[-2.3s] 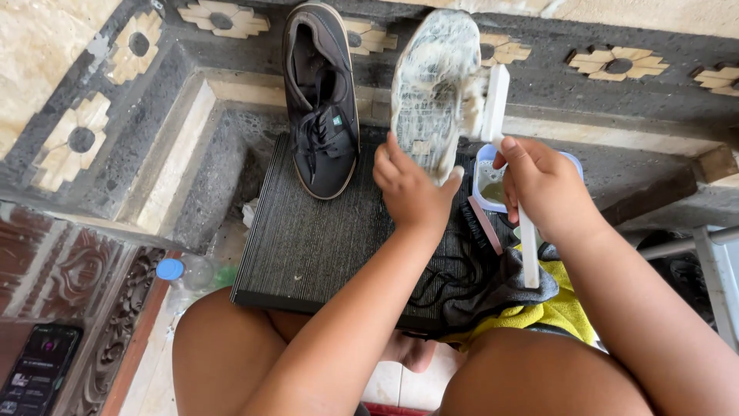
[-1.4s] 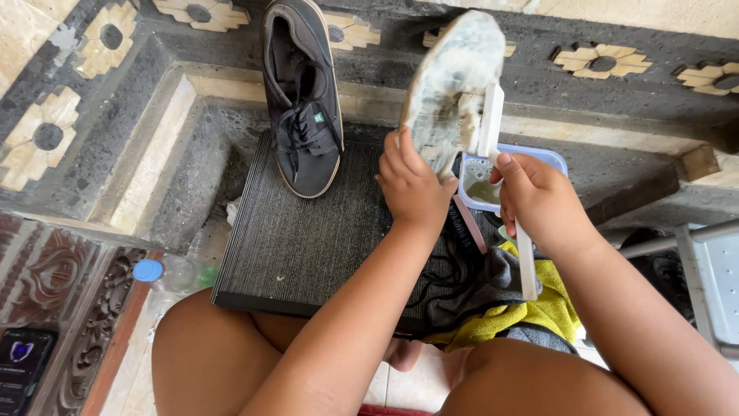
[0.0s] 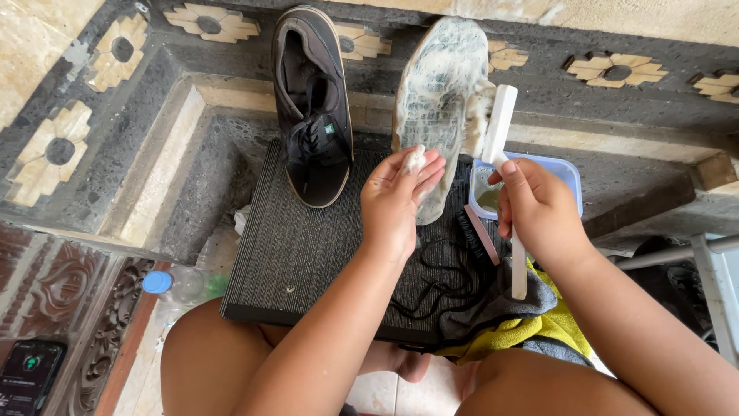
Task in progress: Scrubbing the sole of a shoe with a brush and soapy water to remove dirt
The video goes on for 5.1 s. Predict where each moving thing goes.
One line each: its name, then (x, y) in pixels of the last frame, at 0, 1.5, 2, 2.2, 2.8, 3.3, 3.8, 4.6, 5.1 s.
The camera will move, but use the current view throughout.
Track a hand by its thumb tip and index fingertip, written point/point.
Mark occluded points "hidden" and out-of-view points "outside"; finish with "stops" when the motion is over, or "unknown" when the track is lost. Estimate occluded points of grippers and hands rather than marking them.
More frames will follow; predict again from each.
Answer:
white long-handled scrub brush: (501, 165) (487, 147) (556, 237) (573, 267) (662, 259) (615, 223) (517, 121) (483, 112) (478, 123)
yellow and gray cloth: (497, 306) (497, 306) (497, 306) (529, 311) (512, 315) (380, 281) (339, 250) stops
left hand: (418, 161)/(420, 147) (450, 197)/(450, 192) (535, 295)/(542, 271) (544, 319)/(550, 278) (529, 268)/(529, 258) (375, 231)/(363, 238) (409, 225)/(375, 182) (434, 226)/(380, 177) (435, 227)/(384, 180)
right hand: (513, 165)/(490, 185) (496, 150)/(474, 169) (565, 239)/(553, 256) (577, 268)/(570, 285) (673, 271)/(640, 287) (643, 236)/(594, 240) (529, 169)/(506, 131) (477, 142)/(475, 122) (466, 153)/(475, 128)

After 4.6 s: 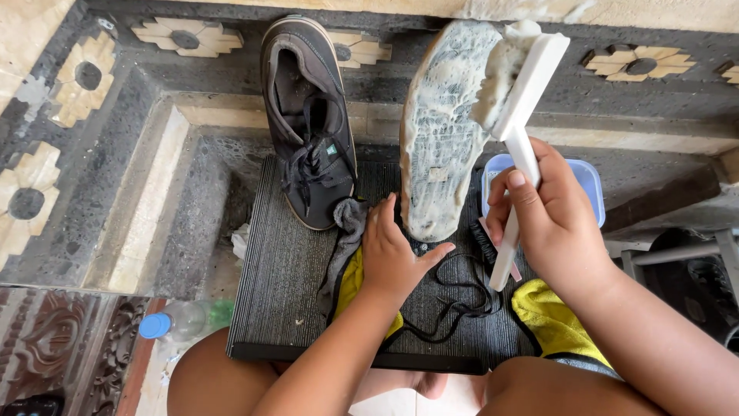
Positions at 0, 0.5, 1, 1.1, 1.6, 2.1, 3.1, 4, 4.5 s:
white long-handled scrub brush: (514, 136) (504, 145) (492, 143) (488, 141) (512, 142) (526, 104) (491, 133) (519, 89) (531, 77)
shoe with soapy sole: (446, 129) (446, 129) (443, 131) (442, 132) (445, 131) (448, 136) (445, 141) stops
left hand: (452, 247)/(390, 199) (452, 248)/(395, 202) (437, 238)/(397, 205) (435, 238)/(393, 205) (434, 240)/(392, 207) (434, 240)/(389, 203) (425, 246)/(387, 204) (420, 247)/(375, 201) (425, 244)/(383, 207)
right hand: (510, 172)/(503, 145) (494, 180)/(500, 149) (487, 189)/(494, 142) (482, 182)/(492, 140) (524, 185)/(530, 154) (538, 141)/(550, 117) (506, 183)/(496, 143) (556, 138)/(534, 75) (546, 101)/(577, 106)

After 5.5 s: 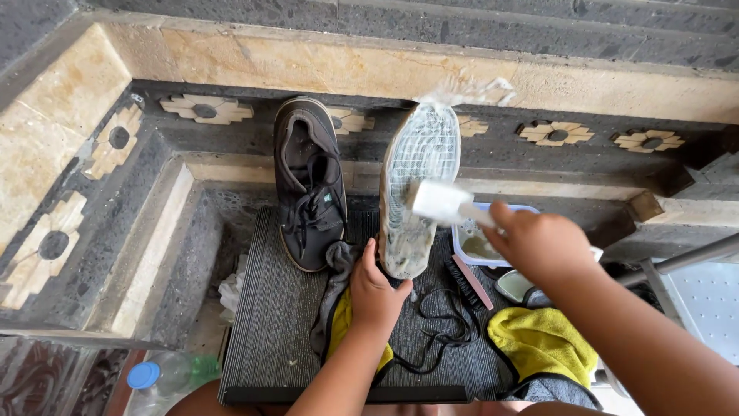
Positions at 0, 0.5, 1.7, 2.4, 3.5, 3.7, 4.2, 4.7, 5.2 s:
white long-handled scrub brush: (476, 214) (455, 257) (458, 228) (450, 223) (457, 241) (469, 208) (455, 216) (469, 211) (462, 223)
right hand: (486, 234)/(500, 222) (450, 271)/(474, 261) (453, 243)/(483, 235) (448, 237)/(472, 241) (457, 250)/(483, 249) (472, 222)/(505, 223) (458, 228)/(484, 227) (465, 224)/(498, 227) (461, 240)/(492, 238)

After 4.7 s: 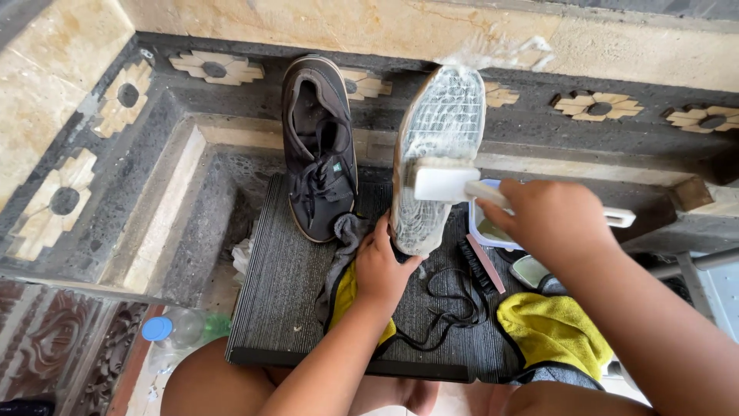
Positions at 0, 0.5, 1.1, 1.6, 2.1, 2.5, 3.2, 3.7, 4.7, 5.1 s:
white long-handled scrub brush: (487, 192) (478, 205) (468, 233) (478, 230) (484, 241) (502, 170) (510, 133) (499, 151) (451, 178) (460, 160)
right hand: (482, 206)/(518, 210) (476, 222)/(510, 223) (461, 237)/(492, 246) (474, 239)/(494, 236) (475, 254)/(499, 251) (495, 177)/(529, 173) (537, 180)/(533, 146) (511, 218)/(508, 235) (445, 231)/(438, 241) (456, 218)/(447, 241)

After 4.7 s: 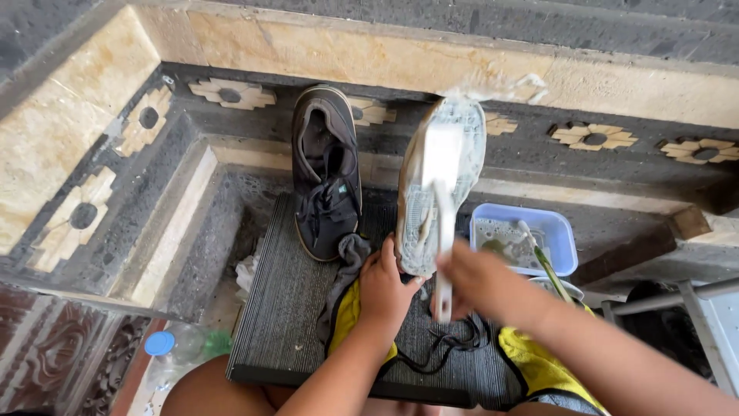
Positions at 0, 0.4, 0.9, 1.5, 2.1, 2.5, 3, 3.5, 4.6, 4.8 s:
white long-handled scrub brush: (445, 202) (453, 186) (452, 223) (461, 197) (452, 247) (436, 256) (457, 267) (474, 283) (488, 243) (480, 248)
right hand: (438, 253)/(432, 263) (449, 240)/(440, 263) (452, 282)/(450, 293) (454, 248)/(459, 271) (450, 294)/(446, 297) (436, 313)/(439, 321) (473, 323)/(481, 324) (510, 329)/(523, 338) (554, 278)/(547, 261) (545, 286)/(532, 262)

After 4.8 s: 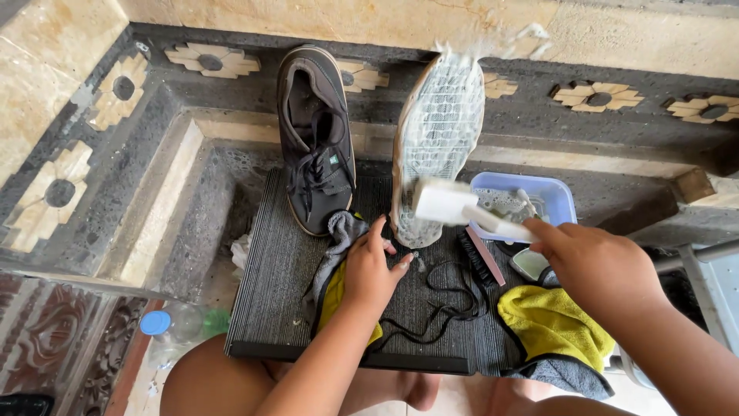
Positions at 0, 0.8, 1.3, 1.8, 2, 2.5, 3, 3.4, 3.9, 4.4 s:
white long-handled scrub brush: (480, 216) (473, 224) (465, 251) (471, 218) (472, 222) (468, 236) (473, 222) (474, 216) (468, 235) (467, 243)
left hand: (410, 256)/(383, 219) (405, 250)/(393, 221) (401, 260)/(390, 221) (396, 254)/(386, 222) stops
right hand: (547, 252)/(534, 228) (560, 267)/(529, 232) (555, 283)/(516, 249) (534, 263)/(526, 242) (536, 261)/(533, 243) (529, 260)/(523, 265) (526, 252)/(537, 247) (527, 249)/(538, 239) (530, 257)/(540, 261) (527, 272)/(523, 271)

